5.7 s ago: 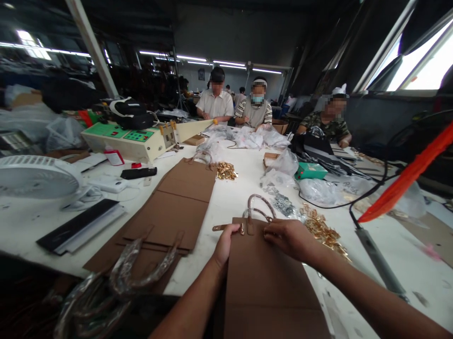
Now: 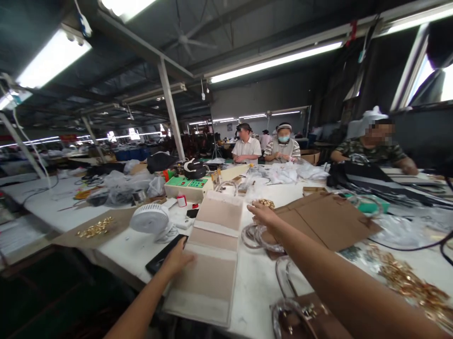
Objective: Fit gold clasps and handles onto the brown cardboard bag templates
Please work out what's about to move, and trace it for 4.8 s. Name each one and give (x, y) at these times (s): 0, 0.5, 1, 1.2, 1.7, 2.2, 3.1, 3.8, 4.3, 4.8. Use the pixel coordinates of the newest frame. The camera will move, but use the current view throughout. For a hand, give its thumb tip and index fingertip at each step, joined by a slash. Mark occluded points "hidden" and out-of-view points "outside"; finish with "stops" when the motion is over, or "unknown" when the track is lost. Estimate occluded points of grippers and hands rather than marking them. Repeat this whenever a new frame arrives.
brown bag panel with handles: hidden (336, 328) outside (336, 334) (328, 295) (330, 291) (332, 298) stops
brown bag panel with handles: hidden (322, 294) (343, 311) (336, 300) (329, 276) (332, 269) (324, 272) stops
left hand: (199, 252)/(193, 239) outside outside outside (316, 309)/(312, 317) (315, 322)/(300, 288) outside outside outside outside
right hand: (243, 205)/(244, 205) outside outside outside outside/(398, 328) outside/(412, 326) outside outside outside outside

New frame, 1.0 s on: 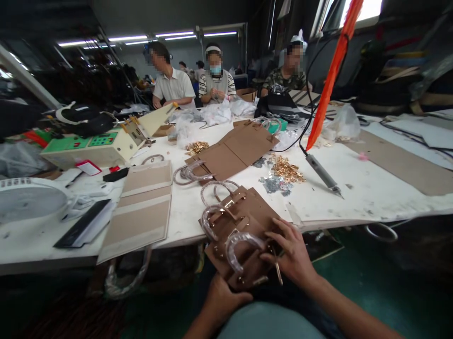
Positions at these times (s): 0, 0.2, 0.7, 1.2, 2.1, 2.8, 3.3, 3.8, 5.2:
brown bag panel with handles: (244, 256) (246, 246) (238, 230) (241, 225) (239, 237) stops
brown bag panel with handles: (237, 224) (235, 214) (229, 196) (232, 193) (229, 199) stops
brown bag panel with handles: (239, 201) (235, 196) (229, 185) (233, 180) (230, 185) stops
small gold clasp: hidden hidden hidden hidden hidden (231, 225) (233, 230) (235, 229) (226, 212)
left hand: (247, 296)/(239, 266) (249, 265)/(242, 248) (216, 207)/(219, 213) (219, 215)/(211, 200) (240, 222)/(241, 205) (237, 232)/(232, 229) (236, 235)/(233, 231) (239, 235)/(236, 229) (227, 213)/(217, 199)
right hand: (266, 251)/(267, 234) (261, 228)/(266, 226) (257, 212)/(261, 195) (269, 195)/(268, 191) (237, 208)/(236, 214) (234, 226)/(232, 227) (235, 233)/(237, 237) (239, 226)/(239, 233) (230, 211)/(229, 211)

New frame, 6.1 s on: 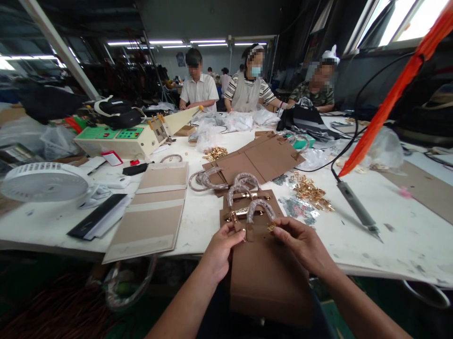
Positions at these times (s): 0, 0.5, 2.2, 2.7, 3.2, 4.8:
brown bag panel with handles: (267, 268) (267, 272) (260, 268) (258, 235) (256, 247) (265, 272)
small gold clasp: (270, 228) (272, 235) (256, 233) (258, 238) (260, 242) (257, 239)
left hand: (246, 233)/(242, 226) (251, 239)/(250, 228) (245, 233)/(248, 235) (246, 237)/(243, 246) (241, 235)/(240, 241) (245, 234)/(248, 233)
right hand: (276, 230)/(272, 225) (274, 239)/(269, 234) (265, 237)/(259, 234) unknown

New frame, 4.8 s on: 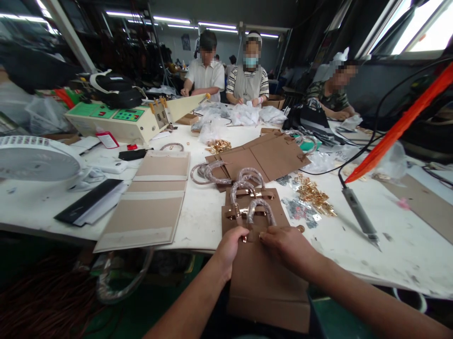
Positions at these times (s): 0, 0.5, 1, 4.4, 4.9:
brown bag panel with handles: (268, 273) (267, 260) (262, 203) (143, 205) (143, 205)
small gold clasp: (261, 238) (273, 233) hidden hidden hidden
left hand: (251, 234)/(254, 233) (249, 228)/(263, 227) unknown
right hand: (270, 243)/(265, 245) (291, 249)/(284, 232) (266, 244)/(261, 189) unknown

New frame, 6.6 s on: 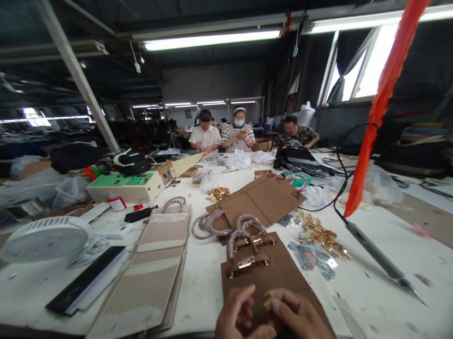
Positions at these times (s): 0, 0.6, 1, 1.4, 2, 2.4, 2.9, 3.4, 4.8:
brown bag panel with handles: (265, 297) (265, 297) (269, 306) (272, 307) (267, 302) (269, 303) (270, 304) (273, 311) (231, 334)
small gold clasp: (268, 303) (272, 284) (262, 254) (260, 254) (259, 254) (259, 253) (257, 255) (257, 263) (218, 261)
left hand: (264, 322)/(252, 288) (245, 274)/(223, 251) (242, 252)/(244, 248) (236, 253)/(257, 257) (236, 254)/(254, 257) (237, 255)/(253, 256) (237, 253)/(254, 255) (239, 257)/(257, 260) (181, 280)/(220, 248)
right hand: (272, 300)/(265, 309) (275, 285)/(270, 282) (264, 255)/(260, 251) (264, 256)/(257, 253) (258, 258)/(256, 257) (263, 258)/(255, 254) (261, 259)/(258, 260) (262, 264)/(264, 268) (222, 316)/(229, 254)

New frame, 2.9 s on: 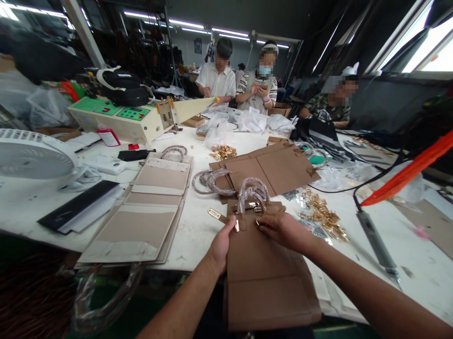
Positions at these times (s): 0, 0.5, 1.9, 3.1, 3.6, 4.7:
brown bag panel with handles: (269, 273) (270, 280) outside (134, 199) stops
small gold clasp: (258, 222) (256, 230) (232, 233) hidden hidden hidden
left hand: (238, 217)/(255, 222) (239, 221)/(257, 227) (179, 254)/(235, 216) unknown
right hand: (262, 227)/(258, 227) (262, 232)/(262, 236) (228, 293)/(243, 224) unknown

